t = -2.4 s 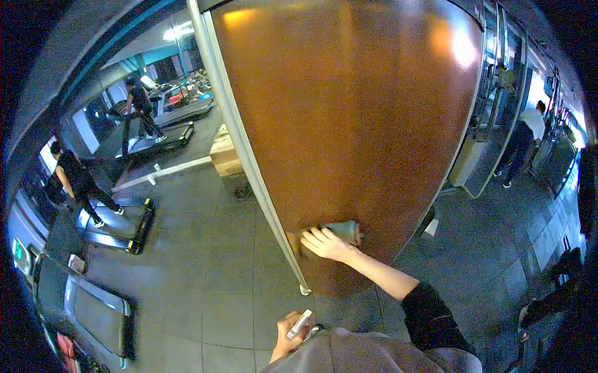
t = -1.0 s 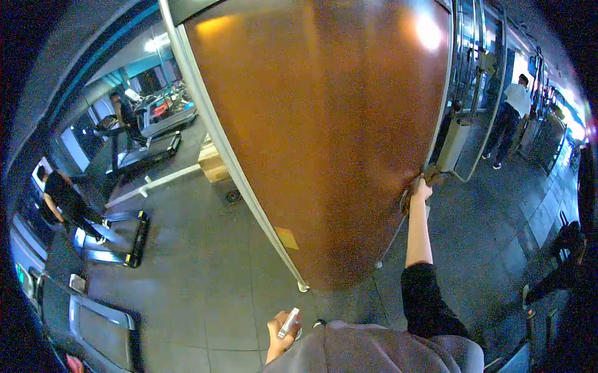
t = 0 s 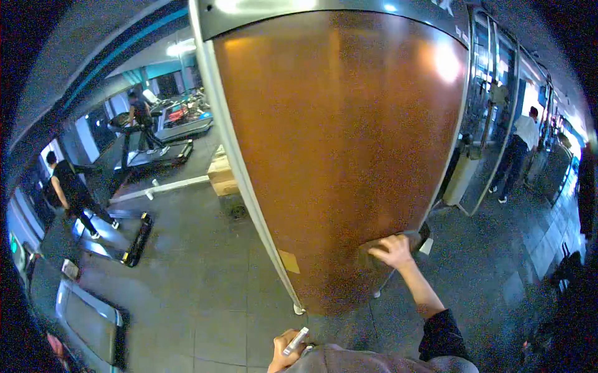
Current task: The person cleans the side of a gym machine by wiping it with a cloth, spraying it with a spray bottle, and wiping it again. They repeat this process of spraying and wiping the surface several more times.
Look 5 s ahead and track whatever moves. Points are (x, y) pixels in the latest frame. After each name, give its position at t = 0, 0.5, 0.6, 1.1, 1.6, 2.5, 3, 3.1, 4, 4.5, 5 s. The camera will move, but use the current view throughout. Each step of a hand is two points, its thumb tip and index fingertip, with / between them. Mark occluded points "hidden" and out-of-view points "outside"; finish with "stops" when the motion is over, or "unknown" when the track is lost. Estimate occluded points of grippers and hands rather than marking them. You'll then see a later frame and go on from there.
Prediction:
dark cleaning cloth: (389, 248) (369, 178) (348, 222) (382, 330) (393, 328) (408, 92) (329, 210) (345, 230) (328, 239) (340, 77) (296, 223)
clear spray bottle: (297, 343) (298, 331) (292, 315) (303, 189) (287, 202) (297, 328) (284, 337) (285, 333) (286, 337) (279, 339) (287, 335)
left hand: (303, 343)/(306, 336) (302, 327)/(299, 327) (296, 312)/(295, 308) (316, 191)/(314, 179) (294, 192)/(292, 184) (302, 320)/(304, 312) (287, 331)/(287, 323) (290, 327)/(289, 319) (292, 332)/(290, 326) (283, 334)/(283, 330) (291, 331)/(291, 324)
right hand: (377, 253)/(370, 252) (369, 183)/(368, 163) (337, 221)/(327, 212) (380, 336)/(390, 325) (389, 332)/(400, 322) (408, 115)/(430, 87) (306, 220)/(289, 203) (331, 239)/(313, 227) (308, 252)/(294, 239) (344, 88)/(338, 43) (270, 233)/(261, 218)

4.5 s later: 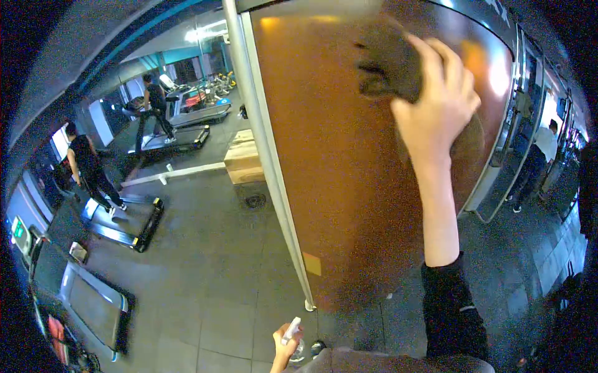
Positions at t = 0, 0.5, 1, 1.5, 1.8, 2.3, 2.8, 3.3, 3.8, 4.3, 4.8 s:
dark cleaning cloth: (404, 76) (327, 224) (389, 194) (485, 53) (506, 99) (414, 47) (289, 112) (462, 76) (505, 102) (416, 128) (300, 188)
clear spray bottle: (294, 339) (303, 336) (296, 336) (302, 330) (303, 334) (298, 340) (301, 343) (308, 335) (312, 339) (309, 340) (307, 347)
left hand: (300, 334)/(300, 330) (307, 331)/(308, 325) (303, 333)/(303, 329) (308, 329)/(310, 322) (306, 330)/(307, 325) (304, 336)/(306, 330) (306, 337)/(307, 333) (312, 332)/(313, 326) (322, 339)/(321, 332) (316, 338)/(315, 332) (314, 345)/(314, 341)
right hand: (403, 88)/(408, 40) (298, 232)/(290, 216) (358, 207)/(344, 192) (488, 60)/(503, 41) (500, 96)/(508, 93) (384, 57)/(423, 8) (252, 141)/(250, 106) (449, 88)/(464, 52) (505, 93)/(506, 97) (397, 147)/(418, 107) (274, 201)/(266, 183)

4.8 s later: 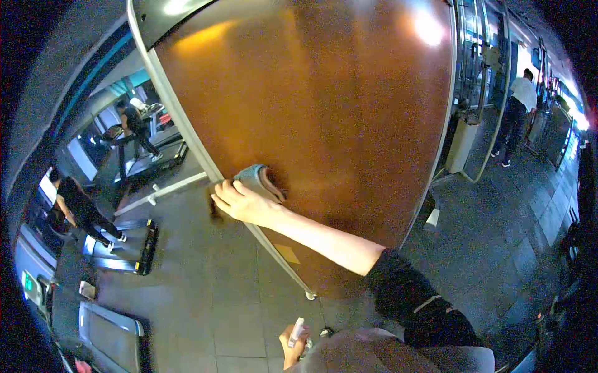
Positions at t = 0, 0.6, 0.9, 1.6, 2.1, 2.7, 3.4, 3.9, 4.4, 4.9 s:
dark cleaning cloth: (249, 186) (427, 129) (451, 127) (299, 188) (291, 232) (422, 175) (422, 187) (288, 230) (346, 230) (433, 183)
clear spray bottle: (299, 337) (303, 328) (310, 325) (304, 328) (290, 344) (309, 331) (296, 337) (306, 331) (287, 341) (303, 329)
left hand: (306, 334)/(305, 330) (308, 325)/(307, 320) (315, 325)/(315, 317) (308, 324)/(307, 319) (295, 340)/(295, 336) (316, 330)/(315, 323) (302, 336)/(301, 330) (314, 332)/(313, 326) (292, 339)/(292, 334) (309, 328)/(309, 321)
right hand: (227, 203)/(216, 189) (411, 131)/(440, 115) (448, 121)/(453, 121) (290, 190)/(279, 172) (278, 247)/(263, 238) (408, 175)/(428, 163) (415, 185)/(434, 190) (275, 235)/(258, 222) (332, 234)/(328, 228) (429, 175)/(438, 177)

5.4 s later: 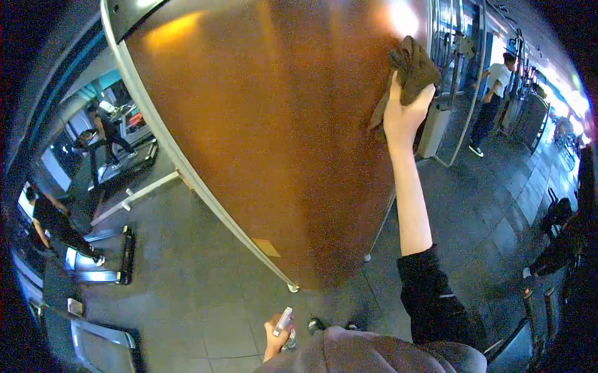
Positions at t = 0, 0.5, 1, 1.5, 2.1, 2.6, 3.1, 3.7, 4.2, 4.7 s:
dark cleaning cloth: (409, 75) (408, 151) (398, 109) (417, 55) (343, 263) (351, 263) (358, 263) hidden hidden hidden
clear spray bottle: (285, 327) (290, 325) (287, 327) (285, 330) (301, 322) (295, 341) (347, 330) (326, 323) (317, 312) (313, 294)
left hand: (293, 327)/(291, 321) (297, 324)/(295, 318) (295, 324)/(293, 319) (293, 328)/(291, 322) (305, 320)/(305, 316) (300, 338)/(298, 332) (354, 331)/(352, 320) (331, 323)/(330, 315) (319, 307)/(319, 305) unknown
right hand: (391, 79)/(420, 75) (408, 139)/(419, 140) (381, 114)/(409, 102) (400, 55)/(428, 50) (335, 269)/(321, 264) (418, 342)/(416, 341) (351, 273)/(359, 265) (382, 314)/(387, 310) (377, 296)/(380, 292) unknown

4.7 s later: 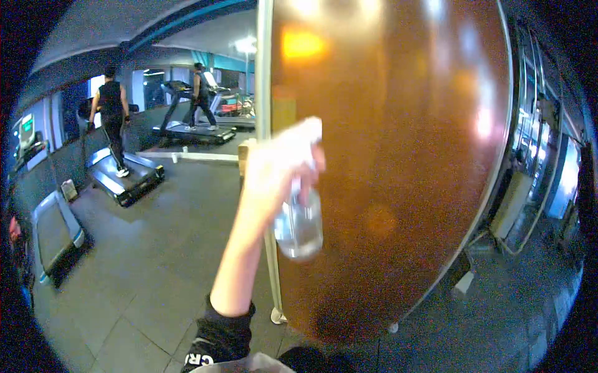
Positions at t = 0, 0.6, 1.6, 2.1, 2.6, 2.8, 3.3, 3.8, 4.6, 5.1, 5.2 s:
dark cleaning cloth: hidden hidden (415, 343) (469, 66) (470, 68) (434, 50) (475, 75) (451, 96) (473, 65) (448, 66) (454, 53)
clear spray bottle: (296, 309) (332, 134) (370, 168) (299, 354) (296, 362) stops

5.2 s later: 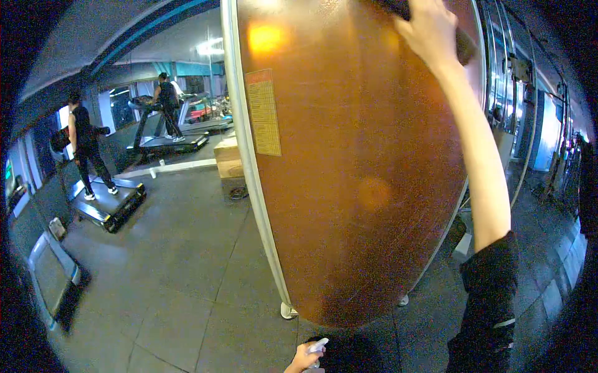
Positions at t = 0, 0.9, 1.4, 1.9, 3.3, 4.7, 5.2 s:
dark cleaning cloth: (425, 19) (397, 93) (370, 61) (420, 0) (293, 30) (348, 60) (475, 69)
right hand: (400, 15)/outside (396, 92)/(363, 76) (374, 66)/(335, 33) outside (254, 33)/(245, 20) (341, 52)/(304, 31) (472, 55)/(484, 55)

